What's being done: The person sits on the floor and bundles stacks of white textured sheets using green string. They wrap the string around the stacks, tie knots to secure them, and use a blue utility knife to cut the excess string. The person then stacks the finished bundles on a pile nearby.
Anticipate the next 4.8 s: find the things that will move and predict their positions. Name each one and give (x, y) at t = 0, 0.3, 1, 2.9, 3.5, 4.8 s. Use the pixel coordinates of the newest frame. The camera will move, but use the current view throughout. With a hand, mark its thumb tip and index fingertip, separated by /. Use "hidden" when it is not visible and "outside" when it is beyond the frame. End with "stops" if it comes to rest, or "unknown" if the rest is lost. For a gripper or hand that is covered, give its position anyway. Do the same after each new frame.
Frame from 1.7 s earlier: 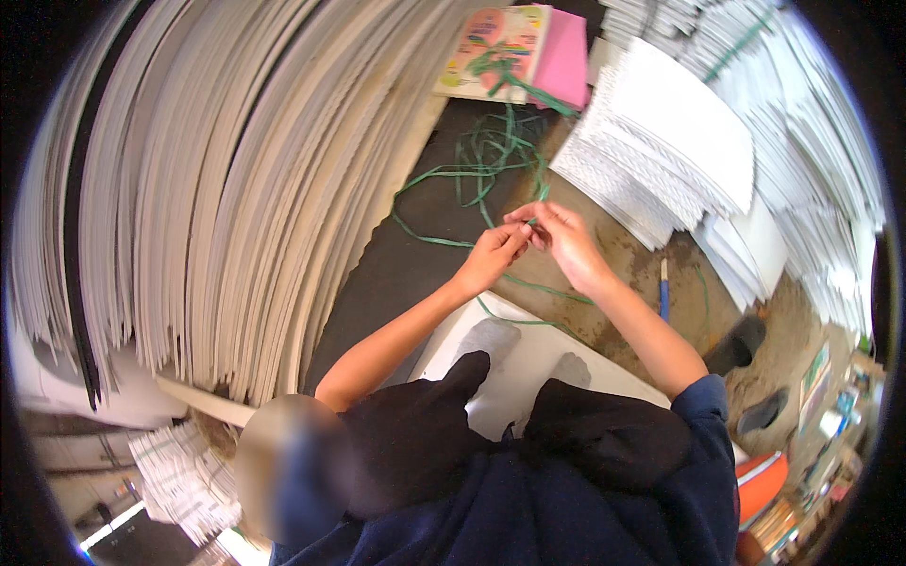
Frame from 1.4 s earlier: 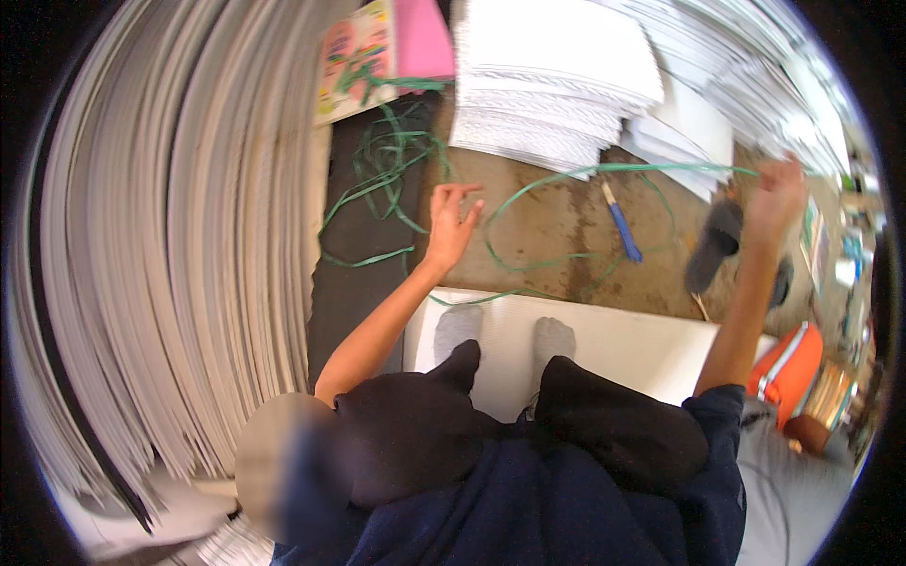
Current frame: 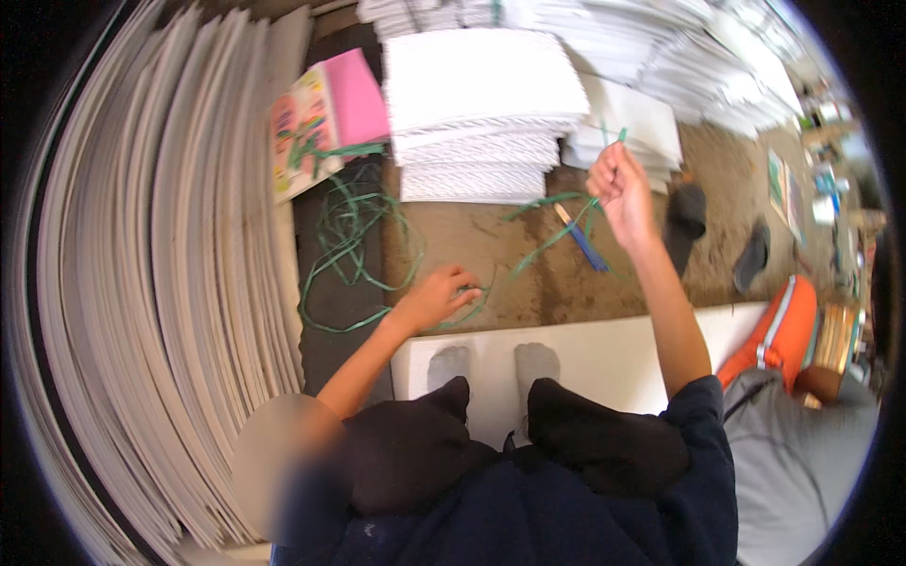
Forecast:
green string: (573, 224) (504, 174) (524, 182) (509, 207) (505, 207) (491, 186)
left hand: (475, 283)/(473, 276) (469, 167)/(488, 167) (512, 196)/(515, 204) (498, 207)/(488, 216) (492, 203)/(492, 226) (487, 193)/(488, 189)
right hand: (621, 145)/(614, 166) (512, 181)/(512, 210) (527, 186)/(504, 179) (523, 218)/(526, 206) (522, 211)/(530, 203) (512, 189)/(517, 169)

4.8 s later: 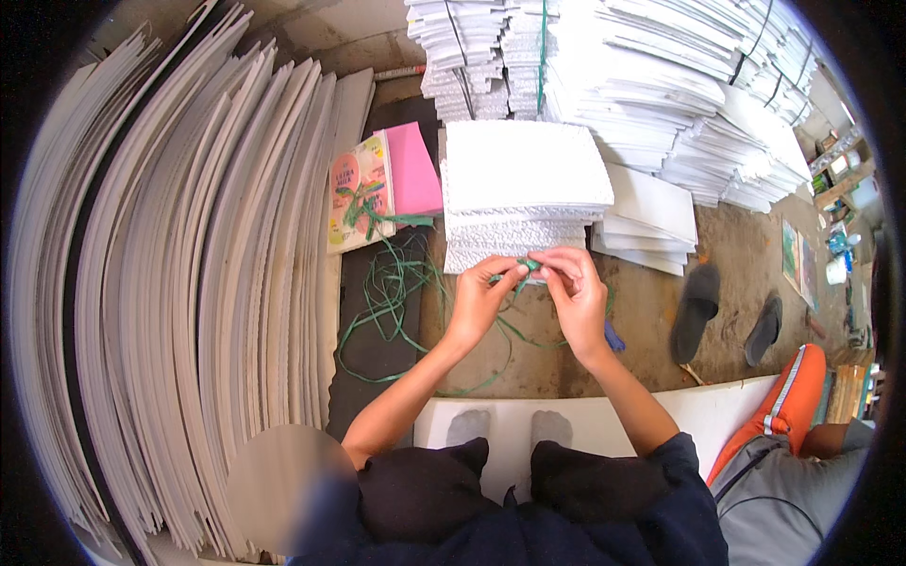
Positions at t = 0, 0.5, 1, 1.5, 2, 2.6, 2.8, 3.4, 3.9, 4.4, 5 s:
green string: (528, 266) (531, 279) (543, 278) (543, 275) (540, 275) (540, 278) (540, 275) (543, 276) (542, 275) (547, 271) (535, 284)
left hand: (524, 272)/(525, 268) (529, 280)/(530, 282) (534, 284)/(529, 278) (535, 282)/(534, 270) (535, 280)/(537, 274) (532, 281)/(541, 275) (530, 277)/(538, 272) (539, 281)/(540, 278) (533, 281)/(534, 280) (526, 276)/(524, 273) (529, 288)/(524, 286)
right hand: (546, 269)/(551, 253) (545, 284)/(552, 272) (548, 283)/(571, 271) (554, 273)/(574, 258) (549, 274)/(568, 264) (546, 278)/(563, 269) (548, 278)/(564, 263) (553, 279)/(567, 260) (553, 279)/(565, 261) (572, 272)/(582, 260) (543, 285)/(563, 261)

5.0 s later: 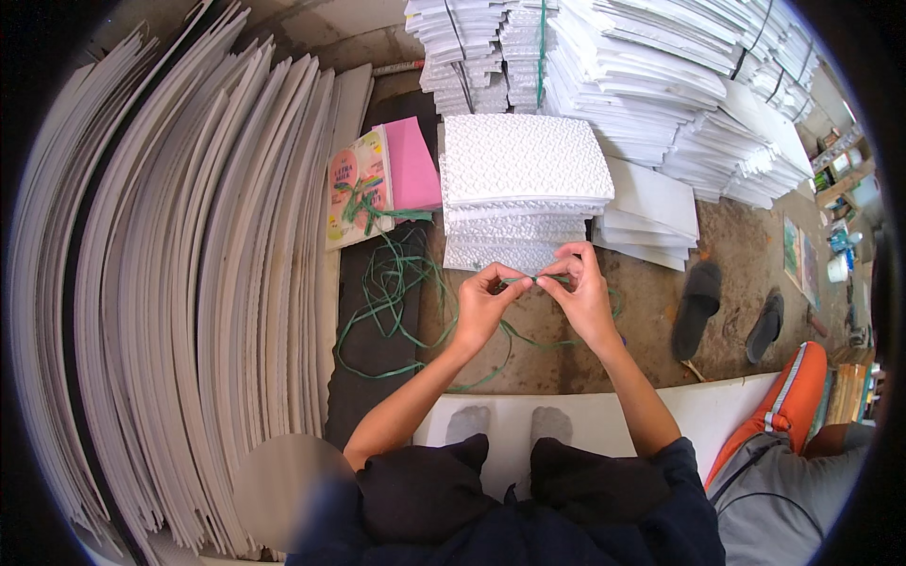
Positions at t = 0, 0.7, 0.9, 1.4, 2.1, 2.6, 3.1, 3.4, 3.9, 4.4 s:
green string: (534, 279) (540, 279) (538, 281) (535, 281) (529, 278) (531, 276) (565, 281) (558, 280) (564, 288) (577, 296)
blue utility knife: (614, 337) (614, 337) (614, 337) (614, 337) (614, 337) (614, 337) (614, 337) (614, 337) (642, 276) (668, 288)
left hand: (527, 283)/(523, 281) (525, 280)/(522, 279) (523, 281)/(522, 276) (522, 280)/(515, 281) (503, 265)/(482, 287) (489, 259)/(463, 277) (504, 271)/(487, 291) (503, 293)/(495, 311) (529, 288)/(524, 306) (532, 278)/(531, 292)
right hand: (542, 280)/(562, 255) (553, 278)/(582, 262) (540, 287)/(563, 259) (547, 280)/(565, 253) (563, 281)/(569, 258) (581, 276)/(603, 262) (618, 294)/(628, 283) (601, 320)/(611, 305) (602, 332)/(607, 316) (638, 315)/(646, 306)

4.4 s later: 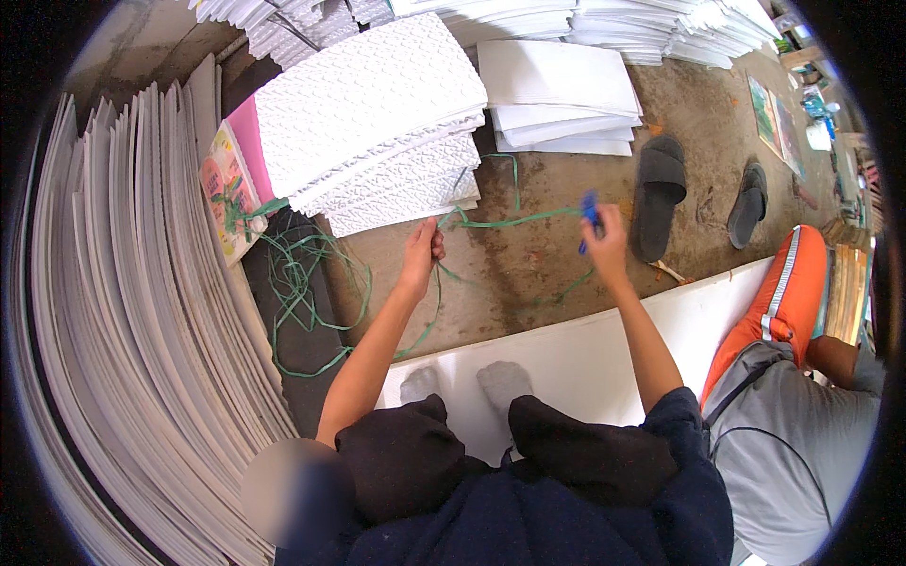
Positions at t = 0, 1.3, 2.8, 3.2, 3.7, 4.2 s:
green string: (495, 222) (412, 232) (483, 225) stops
stack of white textured sheets: (374, 116) (374, 116) (374, 116) (374, 116) (388, 110) (398, 112)
blue utility knife: (590, 221) (611, 205) stops
left hand: (433, 218)/(438, 234) (282, 276)/(292, 286) (392, 304)/(374, 269) (294, 219)/(310, 209) (320, 185)/(340, 184) (323, 170)/(351, 168)
right hand: (582, 224)/(590, 210) (725, 147)/(731, 161) (526, 257)/(522, 223) (542, 140)/(540, 130) (500, 110)/(484, 118) (496, 117)/(488, 122)

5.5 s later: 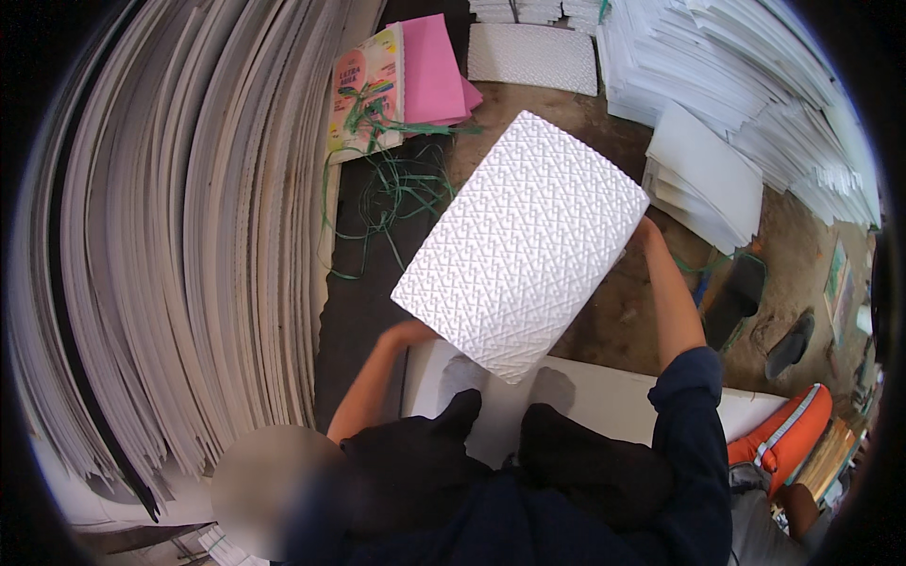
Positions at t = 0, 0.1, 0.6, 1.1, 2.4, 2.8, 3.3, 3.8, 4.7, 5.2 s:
green string: (687, 265) (687, 265) (687, 265) (687, 265) (687, 265) (665, 269) (695, 366) (569, 351) (562, 308) (557, 275)
stack of white textured sheets: (521, 243) (521, 243) (520, 240) (539, 245) (552, 250) stops
left hand: (451, 325)/(453, 305) (424, 301)/(428, 289) (477, 214)/(502, 224) (481, 245)/(497, 246) (459, 245)/(466, 221) (455, 244)/(452, 235) (498, 188)/(490, 195) (570, 212)/(559, 198) (495, 196)/(492, 205) (474, 259)/(474, 265)
right hand: (596, 199)/(590, 193) (610, 198)/(604, 191) (604, 274)/(589, 264) (616, 231)/(578, 225) (619, 282)/(622, 261) (619, 285)/(622, 273) (708, 240)/(690, 258) (590, 234)/(564, 200) (691, 177)/(669, 185) (793, 192)/(783, 196)

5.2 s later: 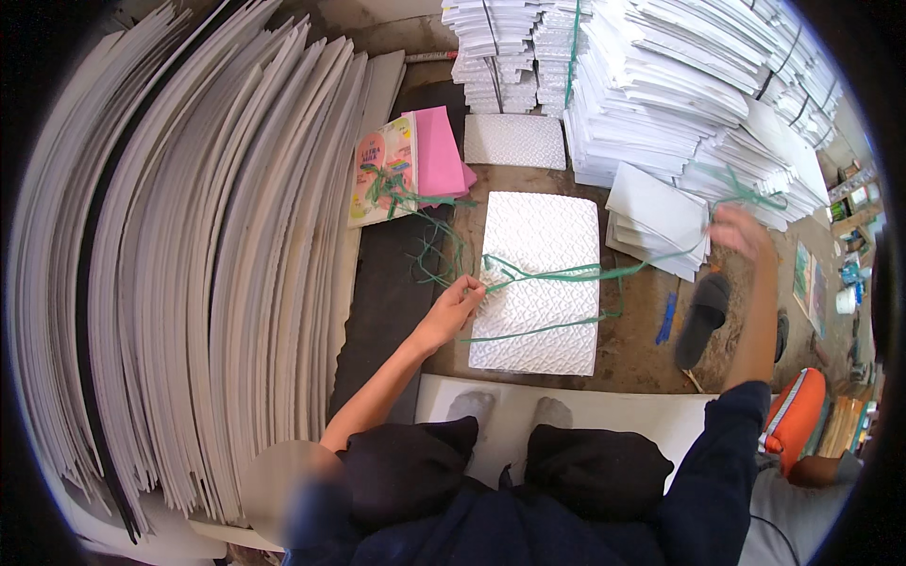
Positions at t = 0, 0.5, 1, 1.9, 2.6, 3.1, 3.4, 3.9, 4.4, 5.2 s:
green string: (545, 275) (549, 276) (550, 274) (555, 267) (553, 273) (562, 290) (562, 299) (570, 272) (573, 250) (513, 233)
stack of white textured sheets: (537, 283) (537, 283) (537, 283) (537, 283) (537, 283) (545, 293) (545, 296) (544, 273) (538, 251) (538, 251)
left hand: (483, 288)/(483, 295) (482, 286)/(477, 300) (483, 274)/(474, 295) (513, 352)/(507, 350) (495, 404)/(482, 405) (508, 392)/(507, 391) (516, 388)/(517, 388) (465, 276)/(478, 278) (417, 222)/(408, 203) (467, 212)/(449, 225)
right hand: (728, 204)/(722, 212) (596, 277)/(604, 264) (586, 284)/(599, 275) (552, 197)/(556, 195) (518, 172)/(535, 168) (543, 202)/(536, 205) (557, 219)/(548, 223) (617, 252)/(604, 255) (669, 244)/(677, 232) (552, 231)/(557, 226)

